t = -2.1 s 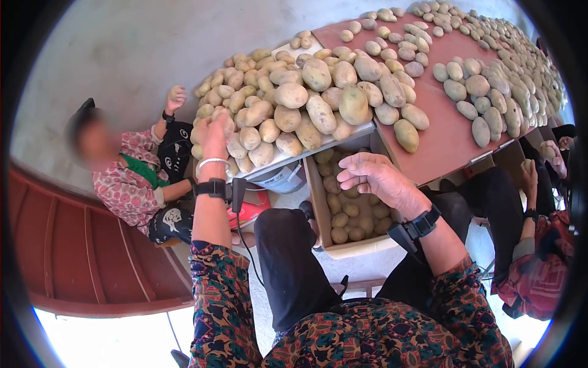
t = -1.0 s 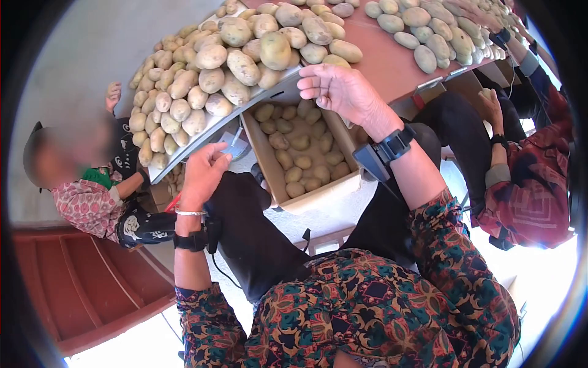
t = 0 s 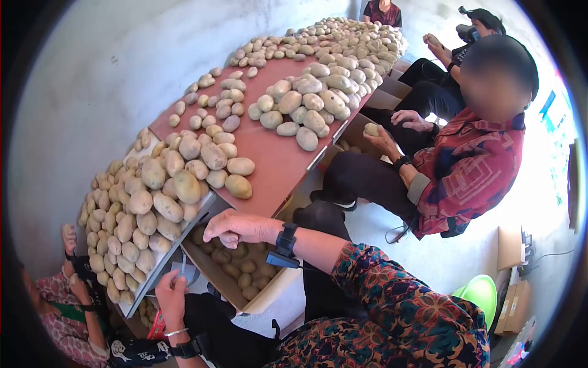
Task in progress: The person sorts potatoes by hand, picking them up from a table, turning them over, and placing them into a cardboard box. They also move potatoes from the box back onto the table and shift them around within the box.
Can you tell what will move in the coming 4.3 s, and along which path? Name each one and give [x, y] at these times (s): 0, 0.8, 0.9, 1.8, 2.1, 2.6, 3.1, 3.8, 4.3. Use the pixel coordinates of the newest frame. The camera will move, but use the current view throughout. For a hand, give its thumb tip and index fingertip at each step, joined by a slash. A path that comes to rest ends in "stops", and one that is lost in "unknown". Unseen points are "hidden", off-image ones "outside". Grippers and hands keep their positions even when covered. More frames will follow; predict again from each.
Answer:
right hand: [210, 231]/[208, 241] [215, 227]/[211, 237] [214, 226]/[211, 236] [216, 227]/[216, 234] [215, 232]/[215, 237] [218, 228]/[215, 233] stops

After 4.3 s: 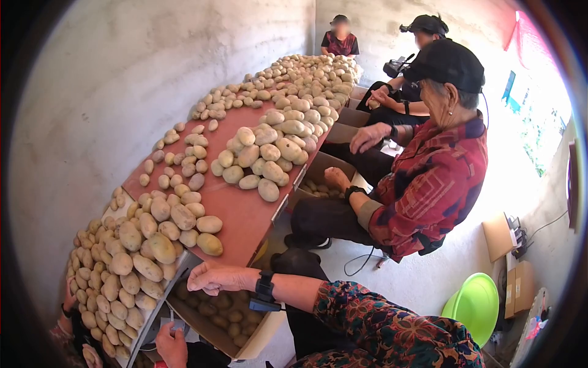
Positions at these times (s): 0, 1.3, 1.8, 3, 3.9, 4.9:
pale yellow potato: hidden hidden hidden [189, 297] [137, 302] [142, 300]
greenish potato: hidden hidden hidden [195, 277] [167, 249] [119, 249]
left hand: [179, 332]/[172, 326] [228, 310]/[227, 302] [235, 316]/[231, 309] [193, 312]/[191, 291] [125, 308]/[136, 288] [134, 304]/[145, 292]
right hand: [191, 285]/[195, 289] [214, 222]/[203, 235] [220, 219]/[211, 232] [181, 273]/[180, 261] [140, 278]/[136, 260] [112, 288]/[111, 279]

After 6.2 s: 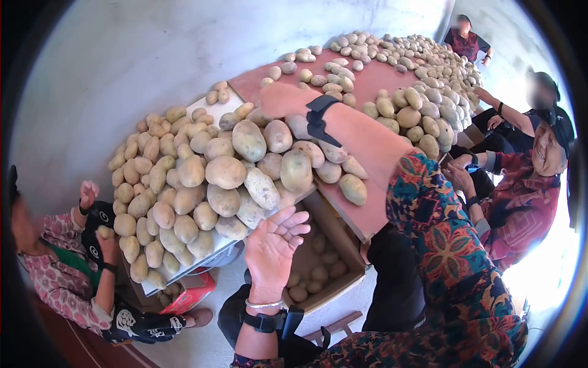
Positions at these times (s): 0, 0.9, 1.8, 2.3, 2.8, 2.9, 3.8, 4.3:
left hand: [259, 221]/[291, 208] [285, 253]/[279, 238] [302, 286]/[294, 280] [317, 285]/[301, 283] [313, 279]/[303, 283] [313, 281]/[304, 281] [321, 262]/[313, 254] [313, 267]/[306, 257]
right hand: [265, 112]/[267, 110] [363, 183]/[353, 185] [413, 166]/[398, 175] [406, 173]/[397, 186] [400, 178]/[397, 193] [396, 178]/[395, 193] [377, 182]/[376, 193] [383, 180]/[381, 193]

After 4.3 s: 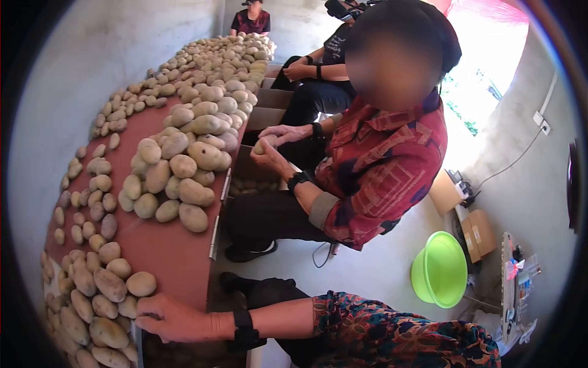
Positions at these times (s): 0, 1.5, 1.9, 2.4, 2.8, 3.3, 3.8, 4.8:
large tan oval potato: hidden outside outside outside [477, 277] outside hidden outside
left hand: [219, 351]/[209, 346] outside outside outside outside outside outside outside
right hand: [137, 320]/[150, 326] outside/[231, 367] [232, 366]/[231, 363] [233, 364]/[229, 363] [498, 225]/[491, 255] outside unknown

